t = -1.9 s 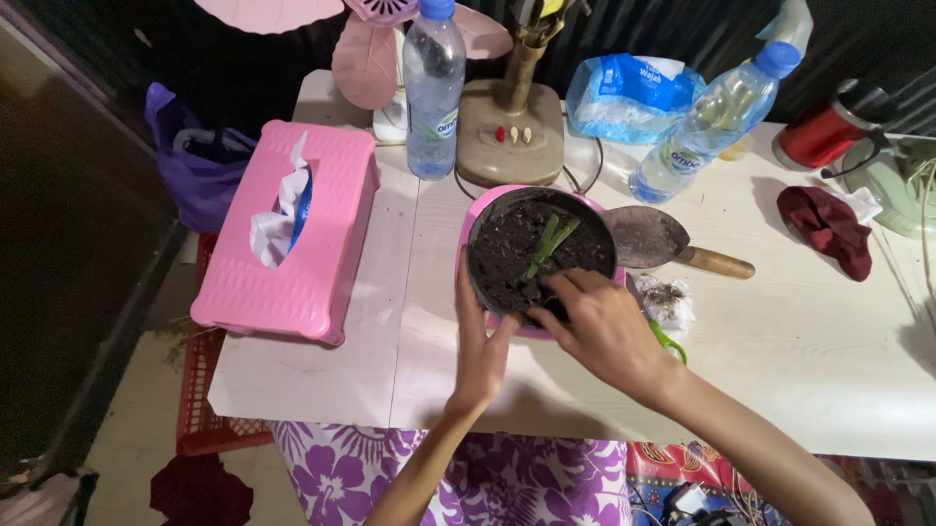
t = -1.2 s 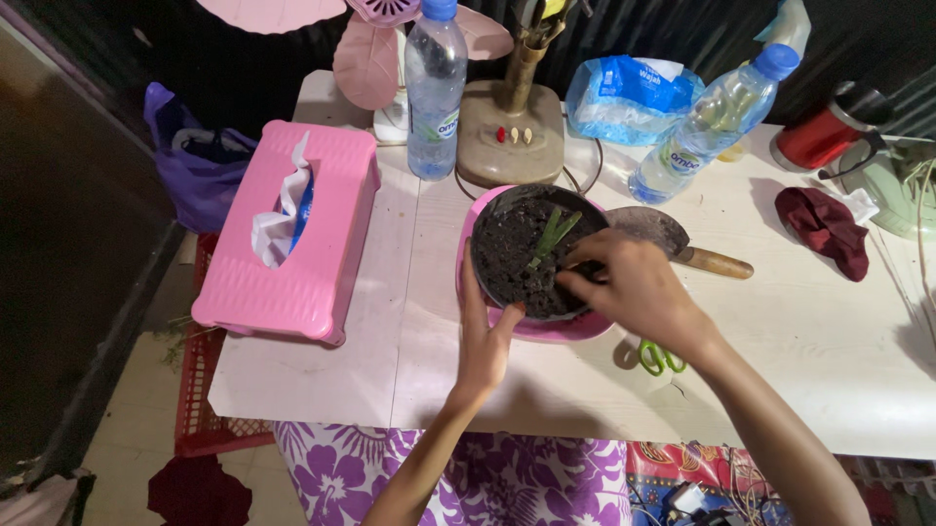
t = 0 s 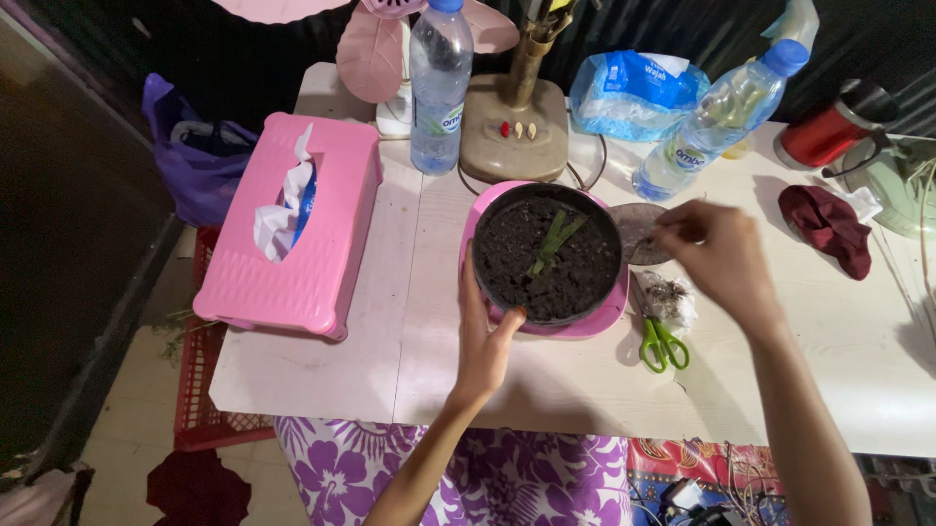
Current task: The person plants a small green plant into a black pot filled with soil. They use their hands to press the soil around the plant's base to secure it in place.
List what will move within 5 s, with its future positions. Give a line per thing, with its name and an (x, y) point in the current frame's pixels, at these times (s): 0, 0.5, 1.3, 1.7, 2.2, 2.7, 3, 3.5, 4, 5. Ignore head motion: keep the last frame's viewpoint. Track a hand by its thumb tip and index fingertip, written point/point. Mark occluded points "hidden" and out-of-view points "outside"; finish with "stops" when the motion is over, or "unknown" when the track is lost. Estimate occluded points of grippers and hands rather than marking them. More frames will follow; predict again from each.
right hand: (662, 230)/(664, 217) (582, 307)/(571, 275) (600, 264)/(593, 230) (604, 257)/(604, 244) (607, 273)/(601, 247) (631, 246)/(625, 233) (632, 234)/(637, 230) (609, 268)/(576, 237) (611, 273)/(576, 235) (550, 299)/(553, 276)

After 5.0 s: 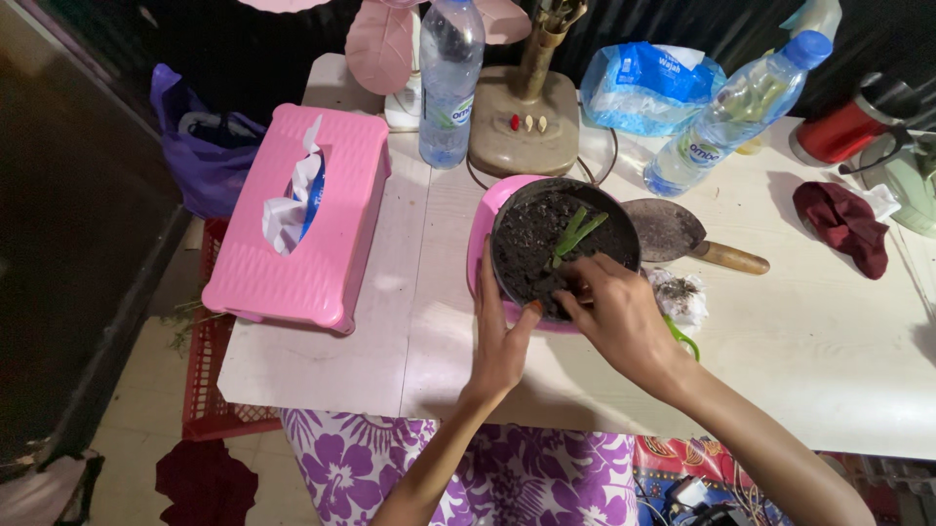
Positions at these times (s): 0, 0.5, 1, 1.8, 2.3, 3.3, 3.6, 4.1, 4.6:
right hand: (564, 297)/(567, 273) (559, 291)/(592, 259) (589, 277)/(591, 257) (539, 292)/(526, 269) (567, 239)/(566, 225) (664, 210)/(663, 199) (589, 212)/(577, 194) (579, 288)/(591, 258) (613, 270)/(598, 241)

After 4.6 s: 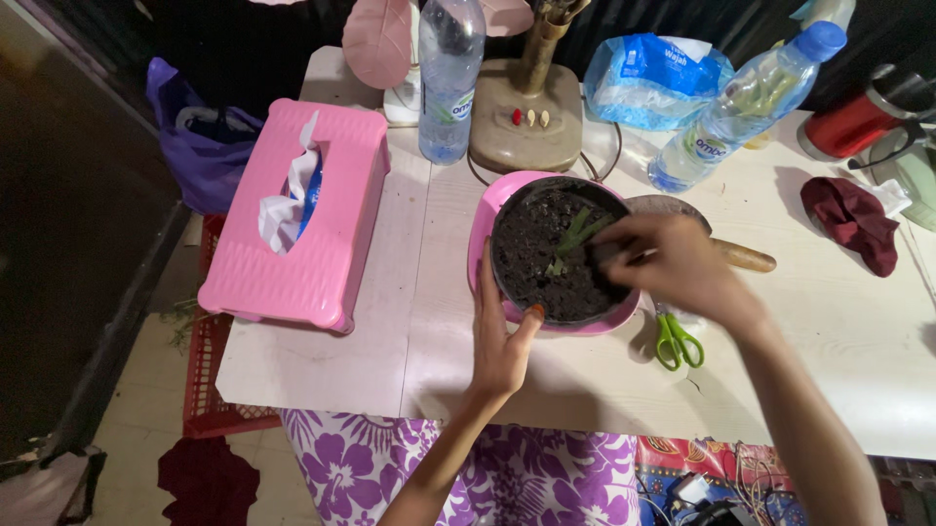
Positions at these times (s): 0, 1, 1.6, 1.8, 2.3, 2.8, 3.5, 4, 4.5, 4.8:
right hand: (617, 269)/(602, 239) (627, 207)/(615, 181) (557, 226)/(535, 193) (548, 241)/(522, 222) (519, 273)/(513, 228) (530, 280)/(508, 232) (560, 210)/(546, 186) (554, 207)/(537, 196) (554, 236)/(552, 215) (549, 253)/(546, 228)

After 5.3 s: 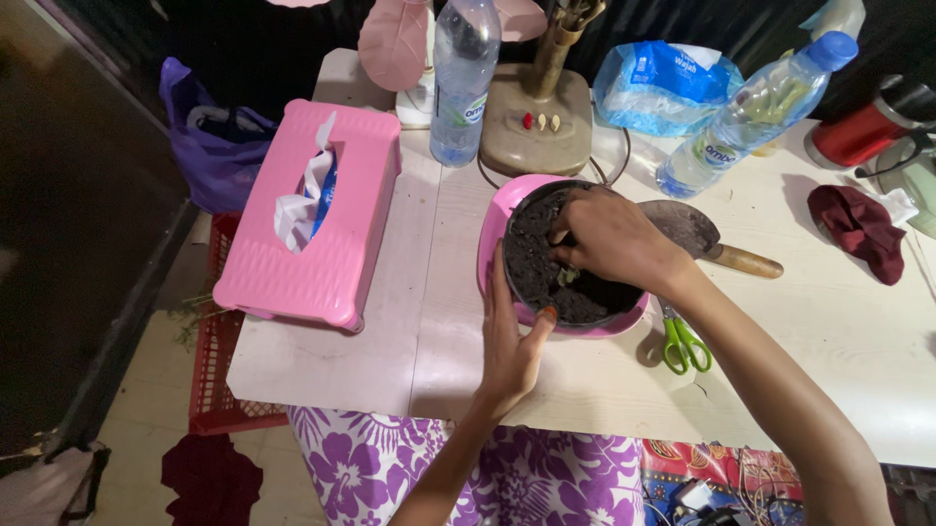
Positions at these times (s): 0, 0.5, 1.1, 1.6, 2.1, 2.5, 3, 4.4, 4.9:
right hand: (558, 257)/(560, 238) (563, 227)/(570, 223) (657, 205)/(651, 196) (589, 219)/(562, 207) (565, 217)/(557, 196) (532, 266)/(522, 237) (575, 252)/(555, 231) (648, 187)/(657, 177) (579, 246)/(571, 236)

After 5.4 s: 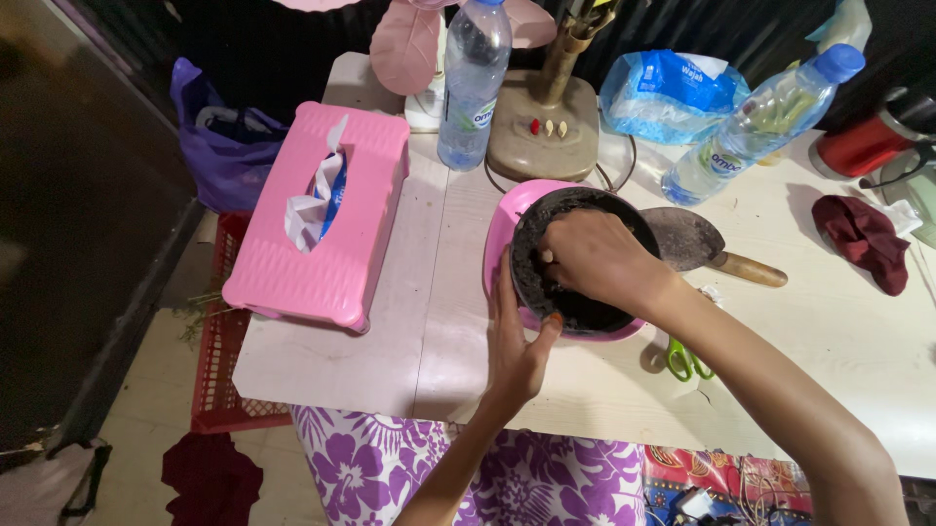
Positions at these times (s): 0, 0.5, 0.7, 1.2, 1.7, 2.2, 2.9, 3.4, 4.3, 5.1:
right hand: (558, 268)/(549, 255) (581, 231)/(567, 219) (591, 228)/(569, 220) (680, 230)/(665, 220) (598, 212)/(585, 198) (570, 247)/(567, 231) (562, 238)/(555, 221) (572, 215)/(564, 203) (560, 259)/(553, 225) (560, 270)/(580, 244)

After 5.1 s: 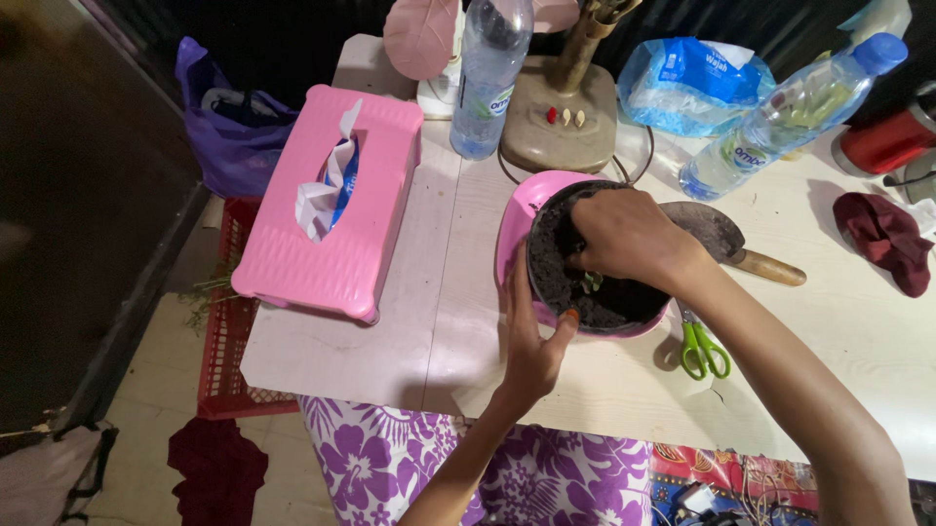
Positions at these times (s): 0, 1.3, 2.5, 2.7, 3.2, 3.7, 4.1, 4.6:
right hand: (577, 264)/(599, 237) (582, 236)/(582, 216) (686, 185)/(681, 173) (588, 235)/(584, 213) (634, 214)/(622, 201) (691, 193)/(688, 182) (569, 269)/(578, 235) (643, 208)/(638, 198)

